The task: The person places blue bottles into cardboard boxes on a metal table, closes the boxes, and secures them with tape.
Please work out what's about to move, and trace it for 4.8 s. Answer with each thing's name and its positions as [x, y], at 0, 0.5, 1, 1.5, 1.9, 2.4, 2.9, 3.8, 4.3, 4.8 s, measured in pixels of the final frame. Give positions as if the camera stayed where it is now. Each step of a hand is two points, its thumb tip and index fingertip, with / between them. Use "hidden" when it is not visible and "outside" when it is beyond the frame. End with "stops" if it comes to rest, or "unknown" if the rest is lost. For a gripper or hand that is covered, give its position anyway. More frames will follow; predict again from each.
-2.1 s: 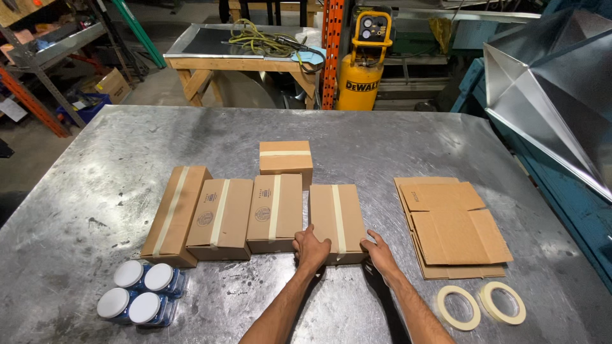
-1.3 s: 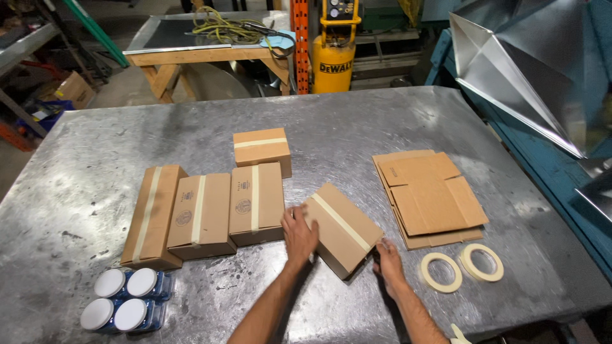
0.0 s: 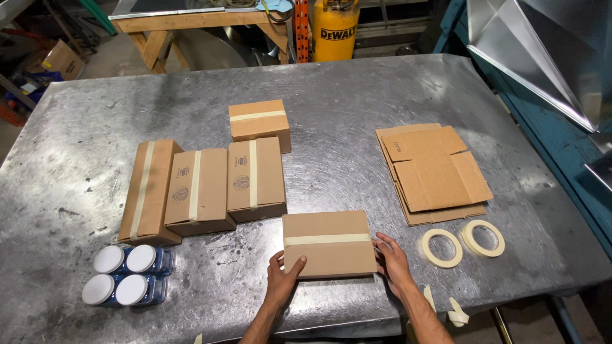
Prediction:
strip of masking tape: [327, 239] [329, 240] [330, 230] [261, 221] [246, 238] [152, 227] [321, 221] outside [447, 325] [442, 309]
left hand: [303, 259]/[285, 252] [304, 265]/[285, 260] [302, 265]/[285, 264] stops
right hand: [380, 240]/[376, 234] [377, 235]/[381, 224] [360, 204]/[363, 189] [255, 196]/[255, 177] [212, 211]/[212, 196] [156, 188]/[157, 178] [348, 181]/[340, 160] outside [449, 320]/[440, 308] [439, 303]/[431, 290]

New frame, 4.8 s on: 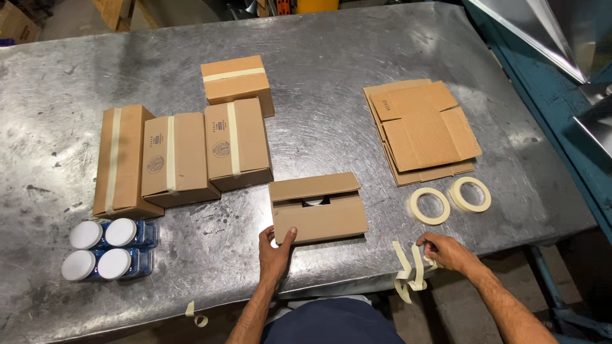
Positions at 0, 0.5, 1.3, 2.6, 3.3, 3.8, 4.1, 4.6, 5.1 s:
brown cardboard box: [318, 208] [316, 209] [317, 209] [318, 208] [318, 208] [319, 208] [320, 212] [322, 221] [321, 220]
strip of masking tape: [429, 261] [415, 261] hidden hidden hidden hidden hidden hidden hidden
left hand: [295, 228]/[273, 228] [289, 227]/[272, 225] [293, 228]/[276, 222] [294, 229]/[273, 223] [288, 232]/[268, 215] [289, 234]/[274, 211] [281, 245]/[285, 240] [283, 253]/[285, 244] [277, 226]/[277, 215]
right hand: [427, 255]/[419, 244] [417, 245]/[405, 232] [360, 216]/[362, 200] [356, 229]/[360, 197] [355, 230]/[358, 198] [357, 232]/[361, 200] [370, 234]/[365, 232] [367, 238]/[369, 230] [364, 241]/[360, 201]

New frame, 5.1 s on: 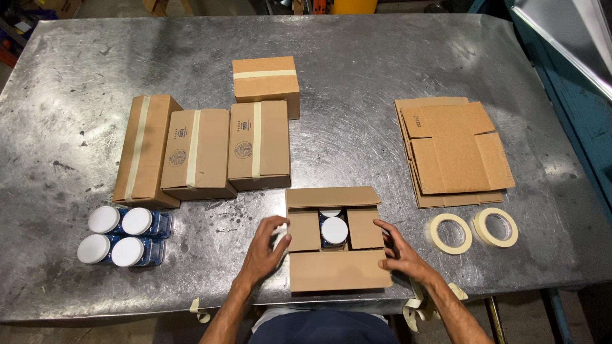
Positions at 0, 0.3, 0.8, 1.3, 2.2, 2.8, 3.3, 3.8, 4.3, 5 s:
left hand: [289, 237]/[291, 225] [295, 211]/[287, 187] [298, 193]/[298, 196] [296, 193]/[296, 201] [314, 221]/[296, 199] [262, 228]/[259, 202] [275, 219]/[291, 197] [287, 216]/[293, 193] [292, 219]/[296, 200] [293, 214]/[294, 193]
right hand: [377, 265]/[378, 221] [373, 212]/[380, 190] [381, 198]/[373, 202] [376, 197]/[379, 196] [354, 240]/[375, 201] [406, 233]/[399, 211] [384, 226]/[385, 210] [375, 222]/[372, 190] [377, 221]/[367, 198] [376, 209]/[370, 189]

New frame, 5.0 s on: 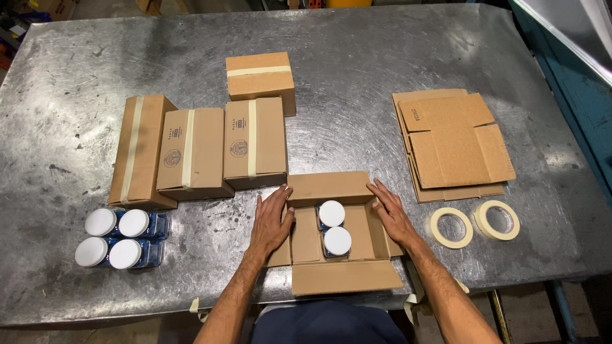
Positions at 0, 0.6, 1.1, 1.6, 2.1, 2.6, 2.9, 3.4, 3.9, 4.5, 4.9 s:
brown cardboard box: [336, 232] [337, 229] [336, 230] [337, 228] [336, 228] [336, 228] [336, 228] [340, 230] [346, 225] [347, 229] [341, 228]
blue jar with white lid: [336, 244] [336, 244] [336, 244] [336, 244] [336, 241] [335, 242] [326, 232] [242, 203] [176, 215] [170, 219] [169, 217]
left hand: [291, 210]/[291, 189] [290, 206]/[293, 188] [289, 207]/[293, 187] [286, 220]/[295, 209] [328, 252]/[340, 225] [331, 261]/[338, 227] [327, 256]/[324, 214] [252, 219]/[233, 185] [192, 219]/[162, 206] [181, 222]/[148, 211] [189, 211]/[177, 197]
right hand: [374, 203]/[368, 183] [375, 200]/[368, 187] [373, 219]/[374, 188] [376, 212]/[378, 185] [375, 212]/[369, 186] [375, 210]/[369, 186] [374, 210]/[369, 185] [376, 209]/[369, 185] [380, 208]/[373, 184] [380, 208]/[373, 184] [379, 203]/[372, 184]

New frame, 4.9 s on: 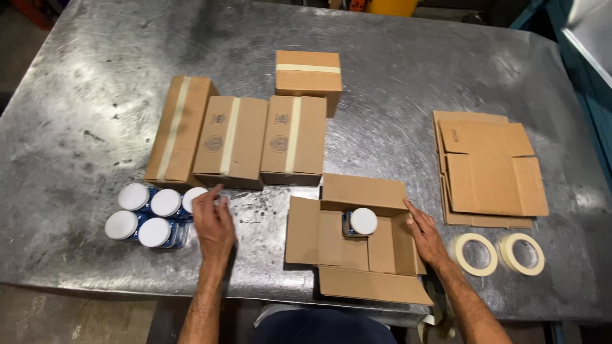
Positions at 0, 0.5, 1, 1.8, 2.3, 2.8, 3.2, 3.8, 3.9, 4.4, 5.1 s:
brown cardboard box: [366, 239] [363, 240] [364, 241] [370, 238] [369, 238] [369, 237] [367, 239] [362, 237] [361, 236] [365, 234] [381, 228]
blue jar with white lid: [361, 223] [364, 224] [372, 225] [203, 231] [189, 230] stops
left hand: [225, 200]/[217, 186] [368, 243]/[358, 209] [381, 240]/[359, 213] [214, 229]/[180, 230] [202, 225]/[168, 233] [202, 231]/[167, 223] [200, 235]/[172, 223] [270, 225]/[276, 212] [282, 226]/[285, 221] [307, 228]/[306, 209] [317, 224]/[325, 200]
right hand: [411, 220]/[405, 201] [409, 222]/[405, 203] [410, 223]/[405, 203] [410, 220]/[406, 200] [409, 220]/[406, 200] [409, 219]/[405, 200] [410, 219]/[406, 199] [470, 216]/[458, 205] [442, 226]/[435, 223] [438, 222]/[429, 213] [455, 221]/[439, 219]

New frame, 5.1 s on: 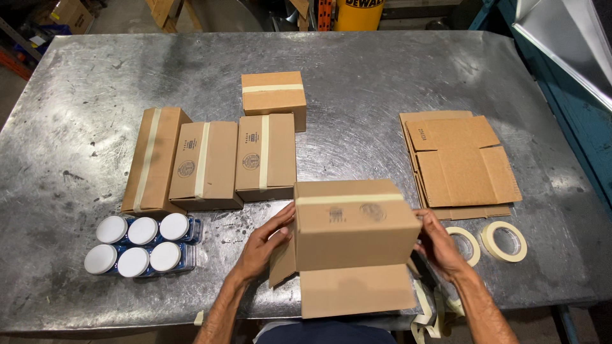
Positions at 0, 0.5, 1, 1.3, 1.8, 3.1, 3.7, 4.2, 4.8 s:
brown cardboard box: [354, 229] [337, 242] [337, 251] [335, 249] [337, 252] [337, 246] stops
left hand: [290, 233]/[295, 209] [292, 257]/[284, 244] [293, 257]/[283, 232] [292, 255]/[283, 225] [296, 241]/[287, 221] [284, 231]/[283, 217] [292, 260]/[284, 241] [292, 260]/[289, 246] [286, 251]/[289, 241]
right hand: [425, 214]/[413, 214] [388, 256]/[391, 237] [384, 259]/[388, 245] [388, 240]/[388, 227] [359, 191]/[360, 203] [374, 264]/[380, 243] [373, 263]/[378, 252] stops

